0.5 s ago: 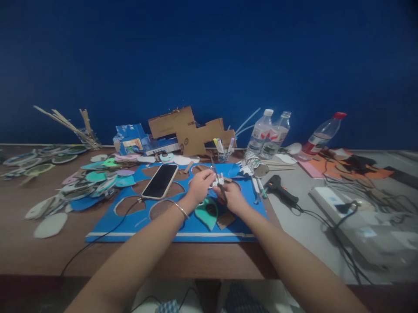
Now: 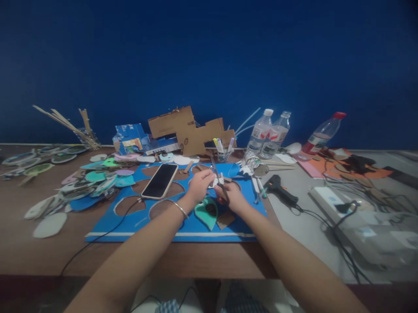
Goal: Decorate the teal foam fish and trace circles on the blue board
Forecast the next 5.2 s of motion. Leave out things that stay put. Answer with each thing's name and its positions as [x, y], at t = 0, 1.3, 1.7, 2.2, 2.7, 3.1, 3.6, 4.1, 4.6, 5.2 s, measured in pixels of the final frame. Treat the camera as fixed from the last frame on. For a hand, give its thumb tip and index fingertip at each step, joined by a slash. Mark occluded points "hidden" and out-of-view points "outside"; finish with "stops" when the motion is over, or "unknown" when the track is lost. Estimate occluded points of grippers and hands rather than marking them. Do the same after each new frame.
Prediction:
black-handled scissors: [219, 184] [233, 181] [235, 178] [232, 177] [223, 176] [214, 187] stops
small cardboard strip: [213, 177] [217, 177] [218, 178] [217, 177] [208, 170] stops
left hand: [215, 175]/[211, 184] [216, 174]/[215, 182] [220, 178]/[217, 186] [218, 176]/[216, 180] [206, 168]/[205, 171] stops
right hand: [212, 187]/[220, 200] [220, 180]/[222, 183] [221, 184]/[222, 184] [217, 184]/[222, 185] [222, 179]/[219, 191] [211, 193]/[218, 203] [212, 191]/[220, 203] stops

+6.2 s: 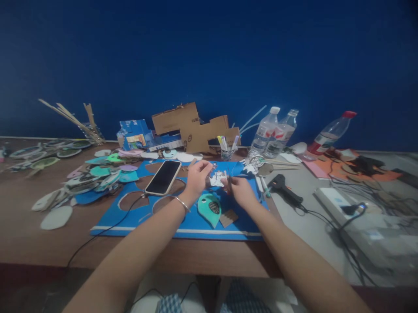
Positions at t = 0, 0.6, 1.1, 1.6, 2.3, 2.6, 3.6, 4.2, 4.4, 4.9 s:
small cardboard strip: [212, 168] [217, 171] [222, 176] stops
left hand: [212, 165]/[212, 170] [217, 169]/[215, 173] [223, 176]/[221, 179] [223, 177]/[225, 178] [224, 178]/[226, 180] [224, 177]/[225, 182] stops
right hand: [221, 181]/[227, 191] [228, 179]/[228, 177] [224, 180]/[224, 179] [225, 179]/[227, 179] [226, 178]/[229, 181] [226, 179]/[228, 181] [228, 177]/[229, 180] [226, 178]/[227, 183] stops

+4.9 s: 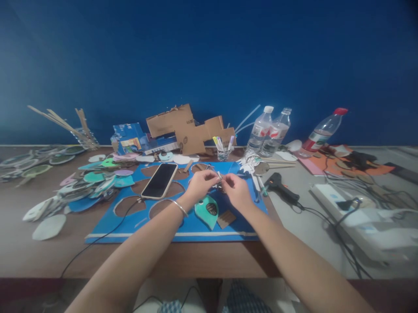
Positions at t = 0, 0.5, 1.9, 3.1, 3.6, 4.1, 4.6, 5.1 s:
small cardboard strip: [219, 176] [222, 178] [235, 176] [230, 176] [224, 178] [223, 177] [220, 176] [226, 179]
white paper scrap: hidden [213, 179] [209, 175] [201, 162] stops
left hand: [220, 178]/[219, 181] [196, 163]/[197, 163] [204, 173]/[204, 172] [217, 223]/[207, 207] [197, 193]/[201, 184] unknown
right hand: [222, 180]/[222, 183] [224, 182]/[225, 186] [237, 173]/[238, 176] [230, 177]/[229, 180] [221, 195]/[220, 198] [219, 195]/[218, 198] [227, 186]/[228, 182] [225, 185]/[230, 187]

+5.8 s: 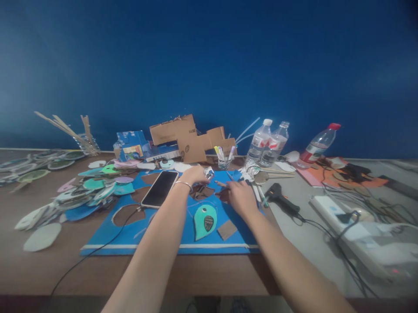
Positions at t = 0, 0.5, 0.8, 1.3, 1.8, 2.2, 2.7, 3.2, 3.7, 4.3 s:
small cardboard strip: [221, 184] [223, 185] [224, 182] [224, 182] [222, 184] [218, 189] [218, 191] [220, 189] [217, 190] [219, 193]
black marker pen: [201, 187] [204, 171] [201, 161] [201, 164] hidden hidden hidden hidden hidden hidden
left hand: [207, 182]/[203, 183] [204, 164]/[202, 170] [189, 155]/[192, 159] [194, 160]/[187, 158] [201, 168]/[206, 165] [205, 172]/[207, 171] [208, 169]/[209, 167] [211, 169]/[212, 171] [210, 166]/[213, 164] [214, 195]/[211, 197]

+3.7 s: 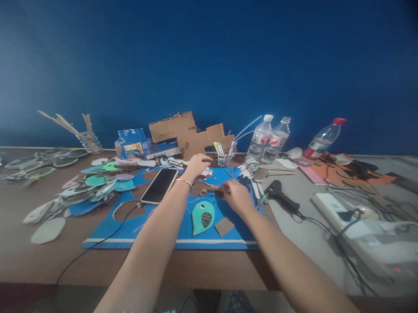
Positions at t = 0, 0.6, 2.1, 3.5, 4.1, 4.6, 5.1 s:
teal foam fish: [202, 217] [202, 217] [202, 217] [201, 178] [207, 182] [207, 180] [215, 181]
black hot glue gun: [278, 193] [278, 193] [278, 193] [278, 193] [274, 192] [282, 166] [247, 180]
small cardboard strip: [215, 187] [217, 190] [213, 193] [218, 193] [219, 202] stops
left hand: [209, 163]/[212, 162] [212, 192]/[209, 193] [211, 189]/[211, 189] [202, 171]/[195, 168] [209, 177]/[207, 171] [205, 173]/[204, 170] [212, 178]/[208, 173]
right hand: [227, 189]/[222, 187] [228, 189]/[226, 185] [222, 194]/[220, 194] [221, 194]/[221, 192] [277, 200]/[281, 198] [283, 177]/[274, 175] [252, 179]/[239, 188]

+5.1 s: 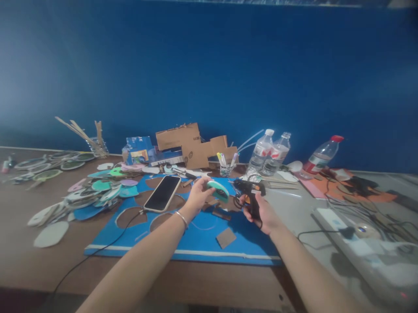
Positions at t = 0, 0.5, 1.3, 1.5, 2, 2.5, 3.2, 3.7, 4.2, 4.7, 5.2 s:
black hot glue gun: [250, 192] [246, 196] [243, 198] [243, 197] [243, 197] [243, 197] stops
right hand: [255, 191]/[242, 199] [251, 201]/[240, 204] [247, 204]/[239, 208] [246, 204]/[240, 209] [246, 204]/[241, 211] [246, 204]/[241, 211] [245, 205]/[242, 214] [245, 206]/[245, 219] [246, 207]/[238, 210] [246, 208]/[237, 209] [245, 206]/[243, 216]

